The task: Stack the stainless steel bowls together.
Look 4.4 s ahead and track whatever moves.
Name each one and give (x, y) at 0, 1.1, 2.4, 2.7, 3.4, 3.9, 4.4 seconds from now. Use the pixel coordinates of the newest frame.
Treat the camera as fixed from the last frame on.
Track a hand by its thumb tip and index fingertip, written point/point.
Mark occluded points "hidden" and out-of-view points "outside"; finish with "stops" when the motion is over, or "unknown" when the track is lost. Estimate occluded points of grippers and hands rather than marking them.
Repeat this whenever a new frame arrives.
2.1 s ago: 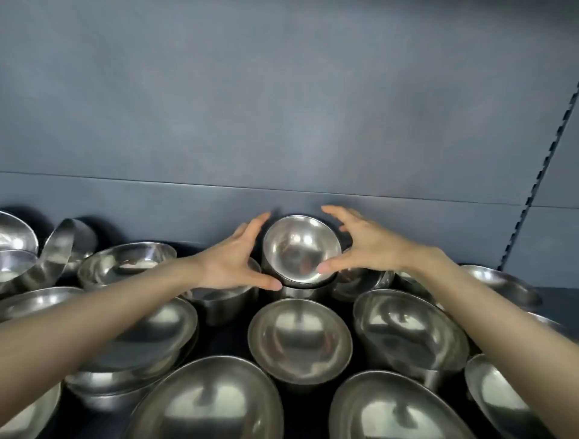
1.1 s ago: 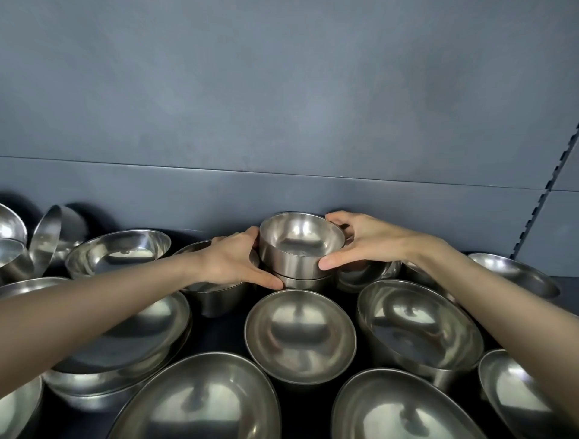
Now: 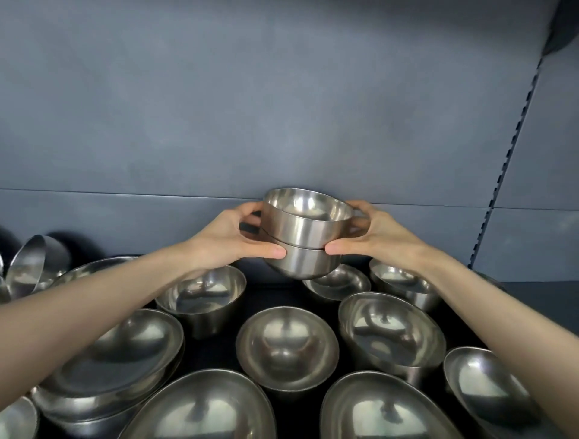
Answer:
straight-sided steel bowl: (307, 215) (426, 239) (419, 240) (421, 218) (271, 189) (203, 208) (197, 224)
straight-sided steel bowl: (303, 259) (422, 276) (416, 275) (417, 255) (266, 236) (198, 253) (195, 268)
straight-sided steel bowl: (403, 283) (403, 283) (423, 297) (423, 279) (264, 272) (191, 286) (191, 297)
left hand: (284, 254)/(282, 208) (407, 274)/(390, 237) (402, 292)/(385, 257) (399, 272)/(385, 235) (244, 259)/(241, 215) (170, 278)/(179, 233) (173, 289)/(178, 249)
right hand: (330, 253)/(332, 209) (452, 272)/(444, 238) (439, 285)/(428, 248) (444, 263)/(434, 228) (288, 247)/(299, 208) (211, 262)/(237, 212) (206, 272)/(231, 225)

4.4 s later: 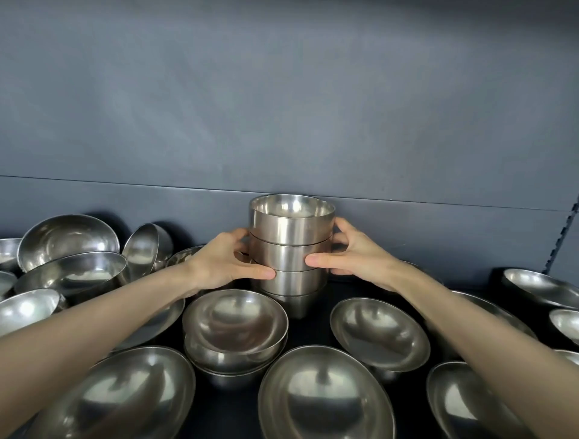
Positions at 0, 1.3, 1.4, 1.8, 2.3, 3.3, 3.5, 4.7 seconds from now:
straight-sided steel bowl: (291, 218) (321, 213) stops
straight-sided steel bowl: (289, 257) (317, 248) stops
straight-sided steel bowl: (289, 282) (315, 273) (314, 272) (323, 275) stops
straight-sided steel bowl: (289, 304) (313, 293) (313, 293) (317, 294) stops
rounded steel bowl: (326, 396) (326, 396) (326, 396) (326, 396) (326, 396) (321, 406) (328, 404) outside
rounded steel bowl: (479, 404) (479, 404) (479, 404) (479, 404) (479, 404) (478, 405) (441, 372) (342, 391)
left hand: (271, 275)/(272, 240) (302, 263)/(295, 235) (302, 262)/(290, 240) (309, 256)/(297, 240) (406, 414)/(365, 332) outside/(292, 400) outside/(291, 380) outside/(305, 398)
right hand: (307, 261)/(314, 220) (331, 251)/(339, 221) (329, 252)/(341, 226) (363, 270)/(365, 234) (472, 394)/(453, 328) outside/(517, 367) outside/(488, 346) outside

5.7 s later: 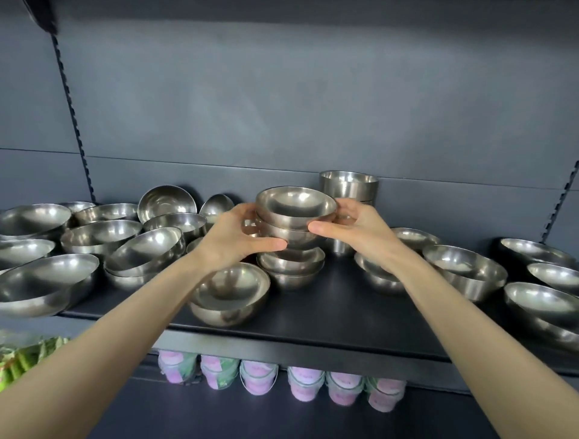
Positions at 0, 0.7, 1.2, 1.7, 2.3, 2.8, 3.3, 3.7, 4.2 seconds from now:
rounded steel bowl: (294, 236) (293, 255) (291, 258) (292, 257) (292, 257) (291, 256) (301, 258) (301, 256) (309, 235)
rounded steel bowl: (296, 206) (294, 231) (292, 231) (293, 231) (292, 231) (293, 232) (303, 233) (303, 232) (311, 210)
pair of nested steel bowls: (291, 267) (291, 267) (291, 267) (291, 267) (291, 267) (288, 272) (295, 273) (293, 273) (302, 253)
left hand: (284, 244)/(273, 212) (279, 262)/(272, 236) (276, 269)/(267, 235) (275, 259)/(270, 237) (272, 262)/(270, 234) (272, 264)/(272, 230) (278, 265)/(283, 232) (281, 265)/(283, 231) (291, 247)/(290, 210)
right hand: (308, 227)/(316, 207) (301, 247)/(309, 230) (299, 249)/(309, 224) (302, 248)/(310, 228) (302, 249)/(307, 231) (303, 259)/(308, 239) (310, 259)/(316, 241) (310, 256)/(316, 244) (322, 233)/(329, 223)

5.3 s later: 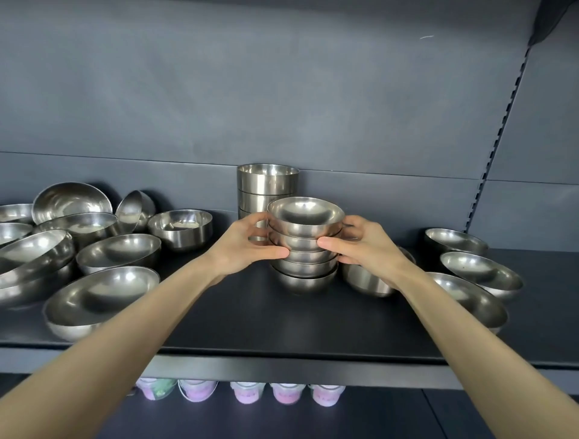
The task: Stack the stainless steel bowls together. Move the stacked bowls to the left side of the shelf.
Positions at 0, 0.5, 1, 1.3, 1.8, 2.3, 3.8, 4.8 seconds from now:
rounded steel bowl: (305, 243) (288, 245) (290, 246) (290, 246) (289, 246) (285, 247) (217, 235) (219, 233)
rounded steel bowl: (306, 216) (290, 219) (292, 220) (291, 220) (290, 220) (286, 220) (216, 212) (217, 212)
pair of nested steel bowls: (305, 262) (288, 264) (289, 265) (289, 265) (288, 265) (285, 266) (217, 255) (223, 253)
rounded steel bowl: (305, 281) (290, 283) (292, 284) (292, 284) (291, 285) (288, 284) (224, 275) (222, 272)
left hand: (289, 254)/(287, 227) (273, 254)/(272, 227) (281, 269)/(272, 240) (280, 270)/(274, 243) (279, 269)/(274, 239) (277, 283)/(258, 242) (205, 267)/(185, 249) (154, 274)/(156, 237)
right hand: (316, 241)/(324, 227) (301, 245)/(309, 233) (299, 246)/(307, 226) (302, 247)/(306, 231) (301, 248)/(307, 229) (295, 256)/(307, 231) (226, 247)/(233, 229) (239, 278)/(247, 237)

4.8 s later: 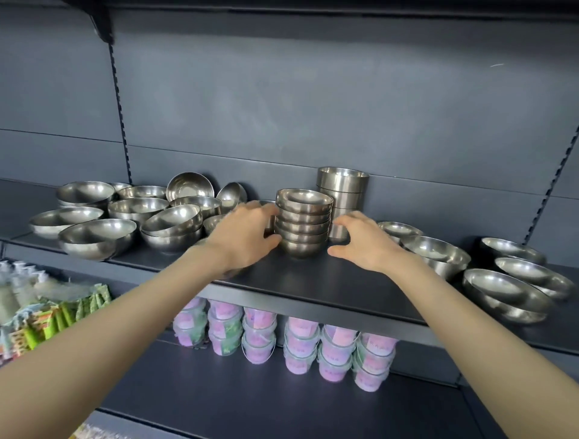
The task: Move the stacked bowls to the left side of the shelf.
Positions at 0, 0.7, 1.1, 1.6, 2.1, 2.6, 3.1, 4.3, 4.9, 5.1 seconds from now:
rounded steel bowl: (172, 221) (172, 221) (172, 221) (171, 219) (174, 221) (172, 220) (164, 202) (303, 164) (303, 178) (304, 179)
rounded steel bowl: (172, 242) (172, 242) (172, 242) (174, 244) (170, 243) (169, 242) (160, 224) (301, 186) (300, 197) (302, 197)
left hand: (278, 232)/(276, 209) (139, 223)/(147, 194) (137, 235)/(145, 203) (152, 239)/(158, 205) (152, 238)/(155, 213) (151, 238)/(152, 217) (143, 223)/(139, 189) (297, 188)/(286, 168) (301, 199)/(286, 182) (298, 200)/(285, 184)
right hand: (327, 247)/(331, 219) (196, 226)/(211, 200) (169, 232)/(193, 204) (157, 226)/(178, 222) (158, 226)/(181, 223) (160, 234)/(181, 223) (158, 218)/(178, 204) (309, 176)/(318, 164) (310, 189)/(318, 178) (311, 189)/(324, 173)

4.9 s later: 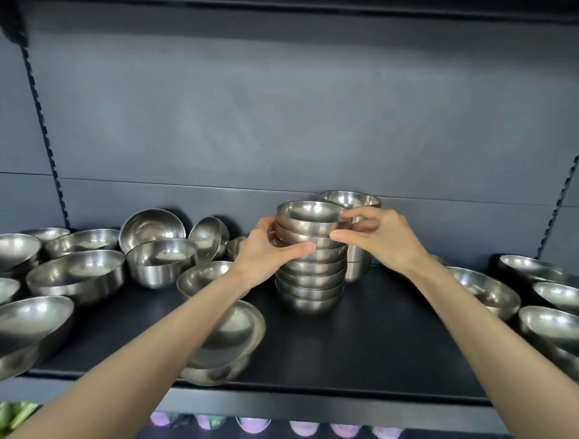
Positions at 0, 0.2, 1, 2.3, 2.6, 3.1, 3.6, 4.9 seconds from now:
rounded steel bowl: (311, 241) (313, 241) (311, 240) (302, 232) stops
rounded steel bowl: (224, 342) (224, 342) (224, 342) (224, 342) (225, 335) (218, 315) (215, 266) (212, 285)
rounded steel bowl: (203, 279) (203, 279) (203, 279) (203, 279) (203, 279) (203, 279) (195, 299) (191, 320)
left hand: (316, 248)/(288, 222) (311, 247)/(287, 224) (315, 231)/(286, 200) (246, 284)/(243, 245) (194, 364)/(191, 310) (179, 359)/(174, 300) (194, 311)/(188, 292) (175, 326)/(176, 284)
right hand: (329, 235)/(335, 217) (330, 235)/(341, 210) (314, 310)/(326, 288) (297, 310)/(304, 277) (243, 366)/(254, 319) (210, 368)/(230, 322) (200, 293)/(221, 269) (202, 311)/(219, 276)

